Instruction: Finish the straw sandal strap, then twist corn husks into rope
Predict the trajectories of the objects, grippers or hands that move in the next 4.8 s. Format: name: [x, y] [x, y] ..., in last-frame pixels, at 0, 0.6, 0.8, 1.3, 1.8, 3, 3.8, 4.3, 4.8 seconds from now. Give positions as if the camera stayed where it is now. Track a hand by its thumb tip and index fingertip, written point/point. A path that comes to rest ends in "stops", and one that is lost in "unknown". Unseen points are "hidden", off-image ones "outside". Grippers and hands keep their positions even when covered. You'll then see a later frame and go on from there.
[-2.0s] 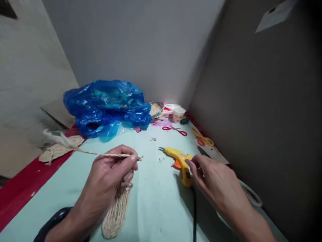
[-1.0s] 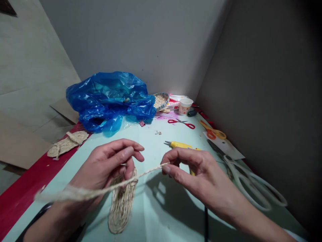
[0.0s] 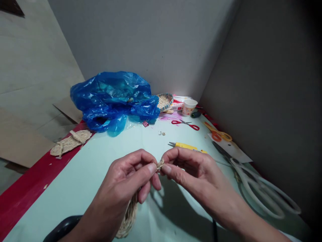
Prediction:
twisted corn husk cord: [158, 168] [146, 186] [141, 190] [156, 169] [139, 203] [142, 188] [151, 177] [150, 186] [160, 171]
left hand: [160, 162]/[159, 172] [160, 168]/[158, 175] [159, 169]/[159, 175] [164, 169]/[157, 172] [159, 167]/[159, 169] [160, 173]/[162, 177] [160, 171]/[163, 180] [163, 172]/[160, 175] [160, 171]/[162, 173]
right hand: [162, 165]/[162, 171] [164, 167]/[162, 171] [164, 169]/[162, 172] [161, 172]/[164, 177] [166, 173]/[161, 178] [167, 172]/[168, 177] [167, 169]/[168, 173] [168, 171]/[166, 176] [174, 176]/[167, 173]

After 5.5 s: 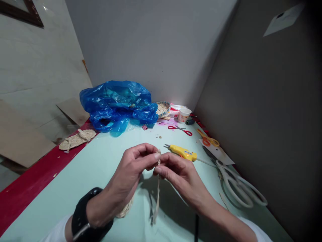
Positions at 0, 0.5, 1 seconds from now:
twisted corn husk cord: [158, 183] [170, 184] [163, 194]
left hand: [161, 156]/[160, 157] [157, 155]/[155, 158] [153, 162]/[149, 166]
right hand: [155, 167]/[155, 170] [156, 165]/[156, 178] [152, 175]/[153, 183]

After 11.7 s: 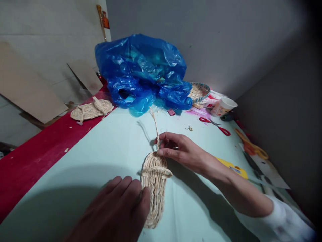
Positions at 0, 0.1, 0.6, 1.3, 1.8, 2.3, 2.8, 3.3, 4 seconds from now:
twisted corn husk cord: [156, 131] [156, 130] [161, 179] [163, 182] [168, 190] [169, 181] [161, 167] [158, 164] [160, 178]
woven straw sandal: [153, 188] [154, 189] [153, 189] [157, 185] [156, 181] [159, 197] [156, 191] [160, 192] [158, 186]
left hand: [128, 200]/[149, 195] [127, 200]/[149, 195] [124, 199]/[144, 197] [155, 201]/[156, 208] [155, 206]/[156, 221] [145, 179]/[151, 173] [152, 170]/[157, 173] [149, 170]/[154, 172] [154, 184]/[155, 177]
right hand: [157, 152]/[157, 148] [158, 147]/[158, 149] [178, 168]/[161, 164] [193, 182]/[182, 167] [171, 210]/[162, 214] [173, 193]/[165, 195] [174, 182]/[164, 186] [183, 180]/[172, 161] [176, 203]/[163, 184]

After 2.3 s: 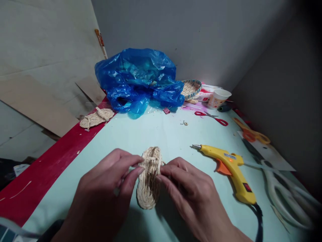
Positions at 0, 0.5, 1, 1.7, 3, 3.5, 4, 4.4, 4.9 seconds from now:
twisted corn husk cord: [158, 167] [154, 157] [151, 155] [152, 165] [145, 173] [145, 179] [149, 178] stops
woven straw sandal: [149, 179] [149, 179] [154, 180] [149, 177] [145, 184] [146, 183] stops
left hand: [137, 165]/[143, 161] [147, 160]/[151, 163] [144, 161]/[148, 162] [147, 170]/[149, 166] [141, 180]/[140, 183] [142, 185]/[141, 190] [140, 186]/[146, 192] [144, 187]/[150, 192] [140, 189]/[144, 192]
right hand: [162, 175]/[156, 178] [163, 167]/[156, 172] [171, 165]/[160, 150] [166, 184]/[153, 169] [174, 172]/[154, 164] [174, 165]/[163, 159] [163, 191]/[154, 191] [182, 170]/[178, 182] [181, 159]/[177, 167]

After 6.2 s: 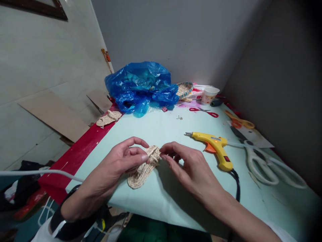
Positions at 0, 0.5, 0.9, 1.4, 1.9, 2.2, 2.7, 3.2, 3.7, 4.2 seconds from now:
twisted corn husk cord: [152, 156] [156, 155] [165, 152] [160, 166] [152, 164] [152, 166] [164, 142] [166, 136] [169, 133] [173, 129]
woven straw sandal: [144, 168] [145, 170] [149, 169] [153, 157] [153, 157] [153, 157] [143, 167] [145, 168] [146, 157] [150, 154]
left hand: [151, 153]/[149, 147] [161, 148]/[163, 143] [161, 147]/[166, 148] [157, 160]/[160, 155] [154, 163]/[151, 158] [153, 162]/[153, 158] [137, 139]/[136, 127] unknown
right hand: [167, 156]/[161, 157] [159, 161]/[163, 141] [169, 157]/[168, 144] [167, 167]/[165, 161] [188, 176]/[185, 177] [184, 169]/[178, 171] [171, 141]/[166, 143] [171, 130]/[172, 133] [175, 124]/[174, 131] [178, 122]/[174, 128]

